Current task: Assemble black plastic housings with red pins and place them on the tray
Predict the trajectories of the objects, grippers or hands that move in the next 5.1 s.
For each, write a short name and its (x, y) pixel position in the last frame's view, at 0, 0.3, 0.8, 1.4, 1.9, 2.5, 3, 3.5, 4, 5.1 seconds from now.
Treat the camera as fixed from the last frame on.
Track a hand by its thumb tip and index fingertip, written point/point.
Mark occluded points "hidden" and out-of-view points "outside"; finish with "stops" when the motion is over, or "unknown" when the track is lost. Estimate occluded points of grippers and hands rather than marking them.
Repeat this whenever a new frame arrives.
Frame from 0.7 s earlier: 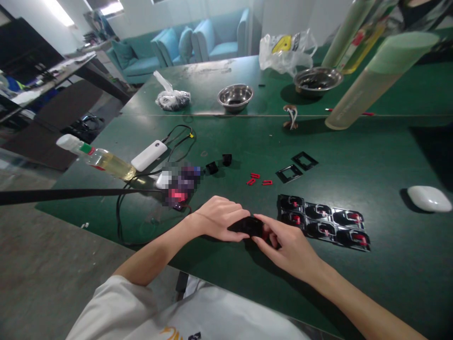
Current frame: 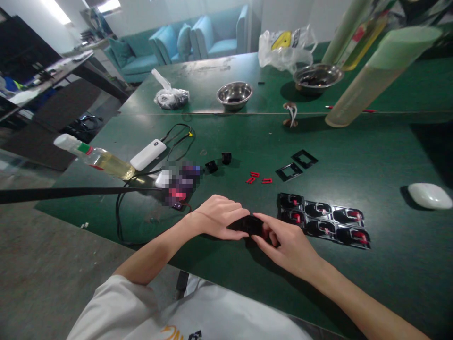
left hand: (249, 235)/(246, 216) (249, 235)/(247, 216) (249, 235)/(246, 216) (249, 235)/(247, 216) (249, 235)/(246, 216) (248, 234)/(246, 216) (251, 233)/(249, 217) (249, 231)/(250, 219) (250, 231)/(247, 219) (256, 229)/(252, 223)
right hand: (257, 234)/(251, 216) (257, 234)/(251, 216) (257, 234)/(251, 217) (257, 234)/(250, 218) (256, 234)/(251, 217) (258, 234)/(253, 216) (258, 234)/(253, 217) (257, 234)/(253, 218) (257, 233)/(253, 216) (266, 233)/(256, 227)

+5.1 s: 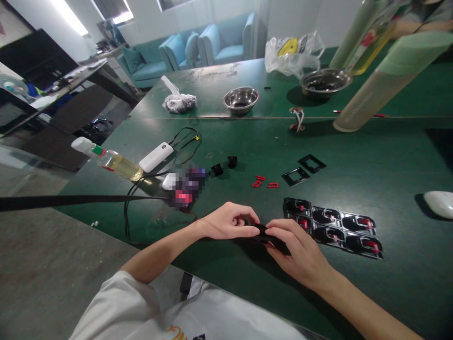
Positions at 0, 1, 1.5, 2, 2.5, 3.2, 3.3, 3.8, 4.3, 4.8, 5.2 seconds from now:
right hand: (271, 238)/(262, 232) (268, 234)/(273, 232) (267, 236)/(271, 233) stops

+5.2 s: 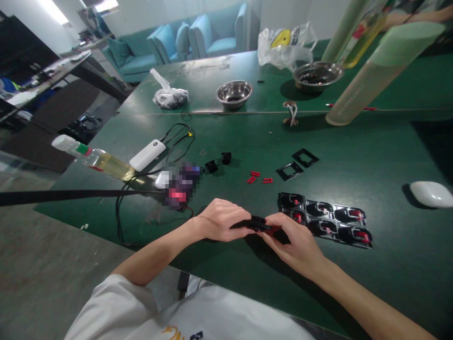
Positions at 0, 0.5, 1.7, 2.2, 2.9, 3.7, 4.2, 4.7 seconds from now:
left hand: (254, 231)/(248, 223) (255, 230)/(248, 223) (254, 229)/(248, 224) (254, 228)/(249, 222) (253, 223)/(249, 218) (252, 222)/(249, 219) (252, 225)/(247, 221) (252, 222)/(247, 211)

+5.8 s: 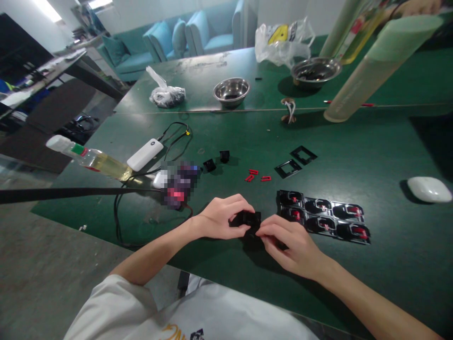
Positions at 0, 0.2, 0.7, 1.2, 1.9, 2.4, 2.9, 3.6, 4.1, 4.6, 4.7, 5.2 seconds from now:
left hand: (245, 225)/(253, 215) (246, 226)/(253, 216) (245, 226)/(254, 214) (252, 229)/(253, 210) (248, 202)/(250, 189) (246, 202)/(255, 185) (246, 205)/(253, 189) (247, 207)/(253, 189) (244, 202)/(245, 187) (238, 196)/(244, 191) (236, 195)/(241, 194) (232, 194)/(242, 192)
right hand: (265, 236)/(258, 238) (260, 246)/(253, 249) stops

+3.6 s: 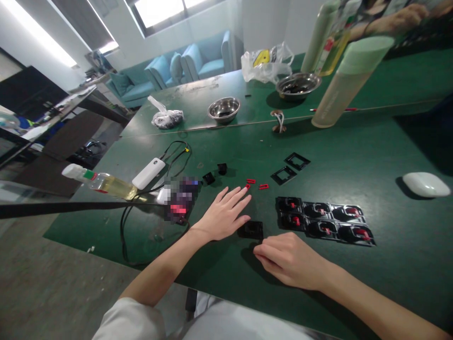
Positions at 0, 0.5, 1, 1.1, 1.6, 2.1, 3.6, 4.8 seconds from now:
small red pin: (248, 187) hidden hidden hidden hidden hidden (253, 229) (262, 235)
left hand: (247, 216)/(252, 198) (244, 212)/(244, 197) (238, 206)/(243, 200) (236, 205)/(241, 204) (231, 205)/(241, 202) (231, 206)/(240, 200) (255, 227)/(252, 213) (258, 239)/(263, 233)
right hand: (260, 254)/(259, 259) (260, 253)/(259, 258) (260, 254)/(259, 259) (261, 254)/(260, 259) (261, 254)/(260, 259) (261, 254)/(258, 259) (266, 242)/(258, 229) (267, 237)/(264, 235)

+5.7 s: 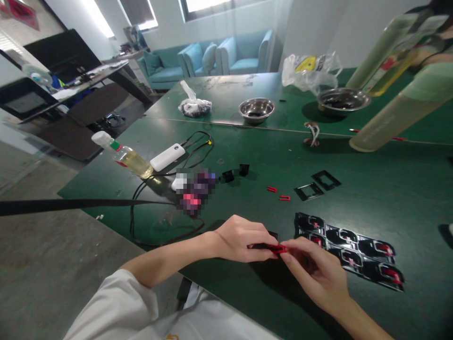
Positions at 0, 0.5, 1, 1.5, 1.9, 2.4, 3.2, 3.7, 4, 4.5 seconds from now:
black plastic housing: (272, 237) (264, 246) (265, 239) stops
small red pin: (280, 249) (280, 249) (280, 250) (274, 251) (272, 250) stops
left hand: (276, 256)/(278, 250) (276, 265)/(279, 240) (263, 248)/(263, 229) (261, 243)/(262, 229) (262, 245)/(265, 230) (262, 246)/(267, 230) stops
right hand: (284, 251)/(280, 247) (286, 252)/(283, 247) (284, 255)/(282, 250) (278, 256)/(276, 251) (277, 256)/(274, 252) (277, 256)/(273, 253) (276, 255)/(272, 252) stops

